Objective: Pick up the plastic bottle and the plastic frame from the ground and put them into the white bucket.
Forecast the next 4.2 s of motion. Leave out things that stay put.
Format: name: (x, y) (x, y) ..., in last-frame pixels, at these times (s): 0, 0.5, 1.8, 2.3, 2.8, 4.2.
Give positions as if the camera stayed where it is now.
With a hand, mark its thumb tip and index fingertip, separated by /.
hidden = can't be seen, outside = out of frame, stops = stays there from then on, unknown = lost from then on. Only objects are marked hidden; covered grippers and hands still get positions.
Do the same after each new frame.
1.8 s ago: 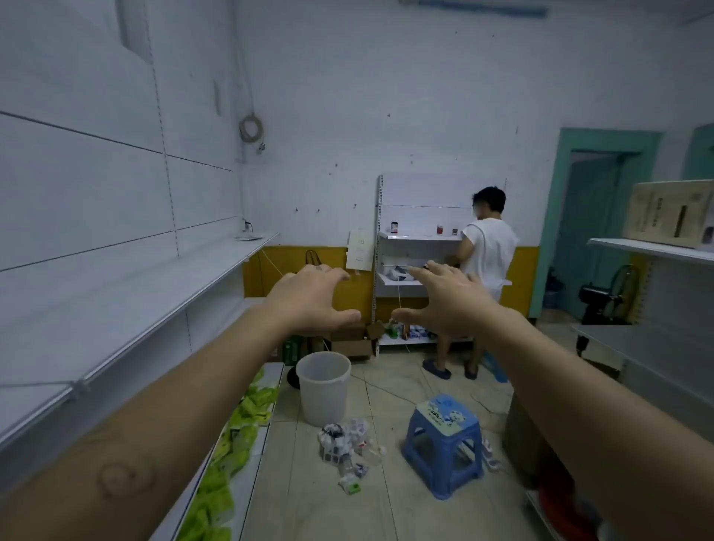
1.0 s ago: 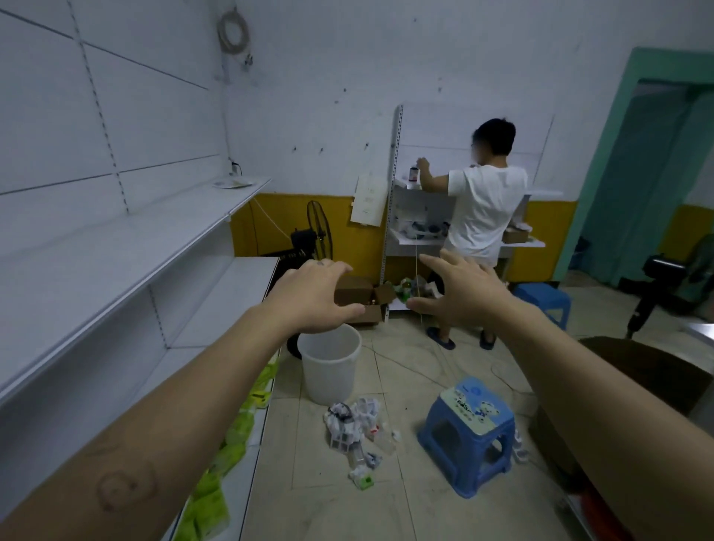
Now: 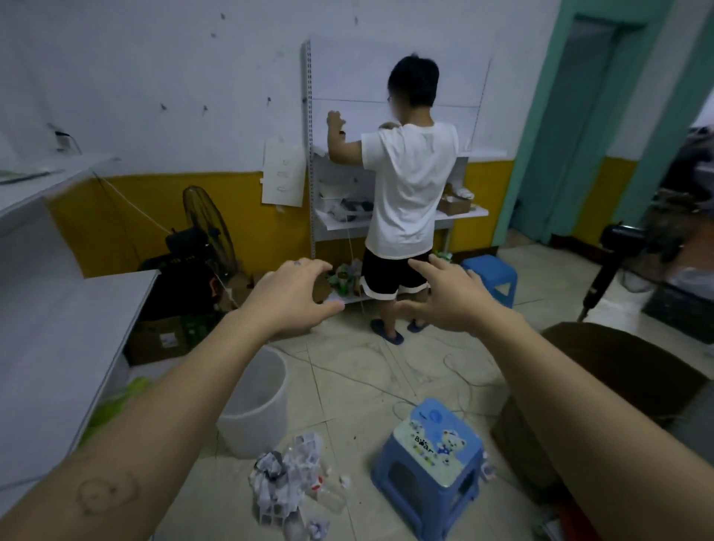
left hand: (347, 300)/(332, 261) (343, 261)/(332, 239) (231, 273)/(203, 264) (227, 301)/(193, 296) (277, 343)/(249, 349) (334, 428)/(314, 432)
right hand: (391, 300)/(408, 256) (377, 260)/(388, 233) (254, 270)/(235, 246) (235, 295)/(207, 280) (278, 340)/(253, 338) (334, 413)/(317, 410)

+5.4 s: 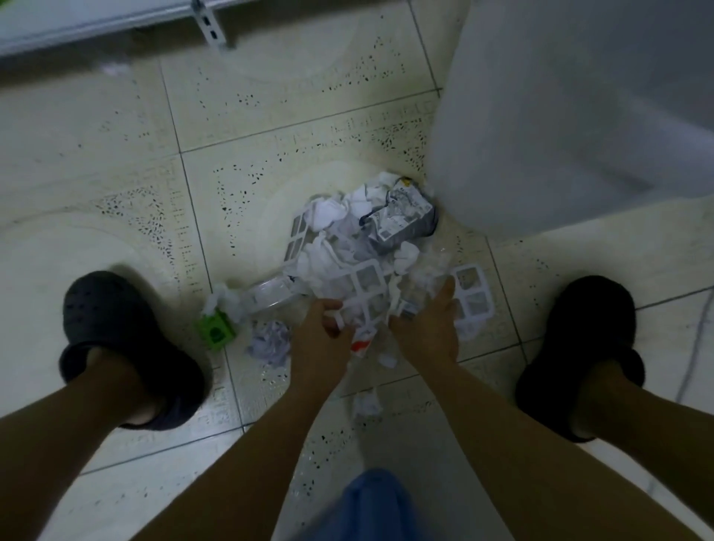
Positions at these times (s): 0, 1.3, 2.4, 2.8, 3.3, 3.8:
clear bottle with white label and white cap: (415, 296) (478, 244) (620, 67) (656, 54) (555, 107) (555, 107)
white plastic grid frame: (359, 293) (355, 391) outside outside hidden hidden
left hand: (350, 326)/(343, 307) (288, 382)/(347, 395) unknown
right hand: (390, 313)/(452, 277) (636, 471)/(667, 240) unknown

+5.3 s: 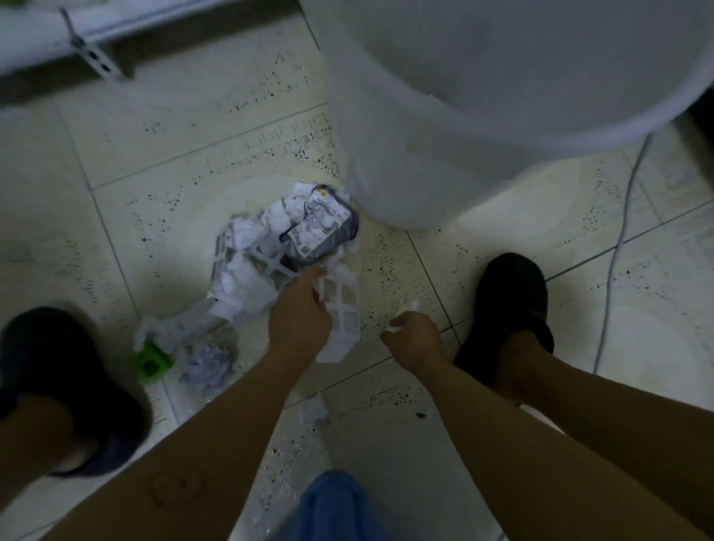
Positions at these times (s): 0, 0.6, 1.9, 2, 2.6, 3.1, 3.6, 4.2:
white plastic grid frame: (337, 307) (275, 299) outside outside hidden hidden hidden hidden
white plastic grid frame: (223, 254) (223, 254) (223, 254) (223, 254) (223, 254) (223, 254) (223, 254) (227, 280)
white plastic grid frame: (271, 257) (271, 257) (271, 257) (271, 257) (271, 257) (271, 257) (271, 257) (295, 281)
small crumpled white tissue: (404, 316) (375, 296) (507, 54) (487, 68) (435, 95) stops
white tissue sheet: (338, 344) (323, 315) (375, 206) (360, 355) (360, 355) (360, 355) (360, 355) (365, 350)
crumpled white tissue: (242, 288) (242, 288) (242, 288) (242, 288) (242, 288) (242, 288) (242, 288) (279, 308)
left hand: (317, 300)/(325, 272) (234, 288)/(231, 277) outside outside (439, 96)/outside (182, 349)/(148, 287) (253, 315)/(222, 273) (259, 311)/(260, 304)
right hand: (385, 328)/(404, 314) (348, 332)/(360, 316) (644, 30)/outside (604, 80)/outside (518, 138)/outside (288, 378)/(303, 284) (345, 373)/(365, 340) (368, 355)/(373, 356)

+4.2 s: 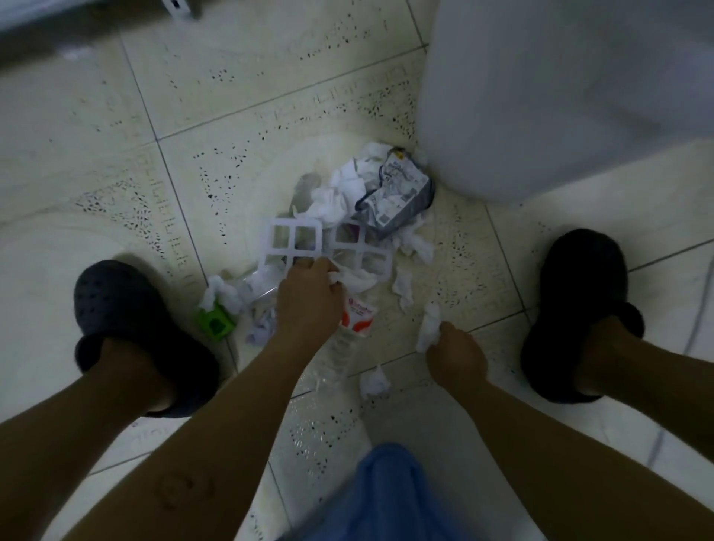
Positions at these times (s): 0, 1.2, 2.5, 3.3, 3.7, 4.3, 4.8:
white plastic grid frame: (291, 245) (310, 325) (313, 284) (313, 284) (313, 284) (319, 283) (327, 287)
white plastic grid frame: (359, 251) (391, 232) (480, 318) (480, 318) (480, 318) (480, 318) (443, 303)
white tissue sheet: (428, 328) (636, 255) outside (593, 41) stops
crumpled white tissue: (351, 278) (356, 245) outside hidden hidden hidden hidden
left hand: (332, 279)/(331, 273) (358, 257)/(306, 240) outside (593, 266)/(539, 94) (342, 352)/(313, 309) (325, 295)/(283, 269) (301, 277)/(290, 276)
right hand: (436, 333)/(437, 335) outside outside (617, 333)/(682, 152) (443, 351)/(469, 278) (438, 320)/(461, 309) (435, 324)/(455, 292)

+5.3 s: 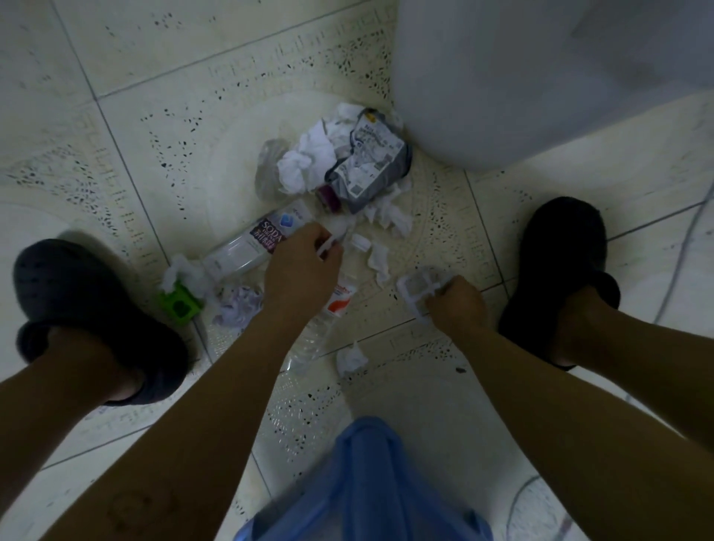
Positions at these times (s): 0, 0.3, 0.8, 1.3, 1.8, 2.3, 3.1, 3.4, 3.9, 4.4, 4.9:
clear bottle with red and white label: (328, 310) (328, 310) (328, 310) (328, 310) (328, 310) (328, 310) (328, 310) (328, 310) (329, 304) (336, 270) hidden
clear bottle with purple label and cap: (268, 233) (268, 233) (268, 233) (268, 233) (268, 233) (268, 233) (268, 233) (268, 233) (273, 239) (229, 261) hidden
white plastic grid frame: (332, 238) (337, 217) (374, 60) hidden hidden hidden hidden hidden hidden hidden hidden
white plastic grid frame: (425, 290) (415, 271) (583, 91) outside hidden hidden hidden hidden hidden hidden hidden
left hand: (337, 239)/(331, 249) (334, 224)/(330, 240) unknown
right hand: (431, 293)/(444, 288) (417, 279)/(428, 271) outside unknown

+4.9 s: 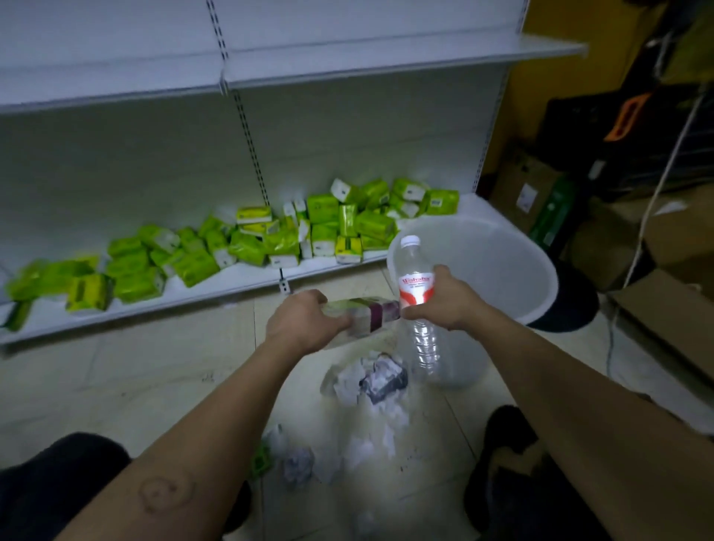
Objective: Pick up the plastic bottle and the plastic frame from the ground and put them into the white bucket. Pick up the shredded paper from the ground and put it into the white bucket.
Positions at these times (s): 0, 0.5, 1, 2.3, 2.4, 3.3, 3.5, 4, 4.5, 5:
clear bottle with red and white label: (418, 305) (464, 295) (468, 316) stops
clear bottle with purple label and cap: (357, 318) (405, 286) (443, 301) stops
torn white tissue piece: (357, 452) (357, 452) (357, 452) (357, 452) (357, 452) (321, 423) (323, 392) (329, 314) (419, 277) (449, 280)
small white paper scrap: (366, 522) (366, 522) (366, 522) (366, 522) (365, 522) (357, 461) (357, 425) (369, 309) (478, 269) (505, 278)
left hand: (357, 312)/(324, 298) (411, 272)/(390, 291) (393, 309)/(373, 308) (333, 472)/(323, 453) (331, 464)/(324, 449) (321, 423)/(315, 424) (325, 393)/(318, 396) (335, 315)/(321, 325) (425, 277)/(410, 290) (448, 282)/(438, 281)
right hand: (399, 312)/(426, 280) (461, 267)/(473, 276) (449, 279)/(469, 269) (346, 537)/(370, 503) (363, 523)/(375, 508) (359, 463)/(364, 459) (360, 429)/(369, 424) (371, 314)/(389, 320) (479, 277)/(493, 289) (505, 285)/(518, 292)

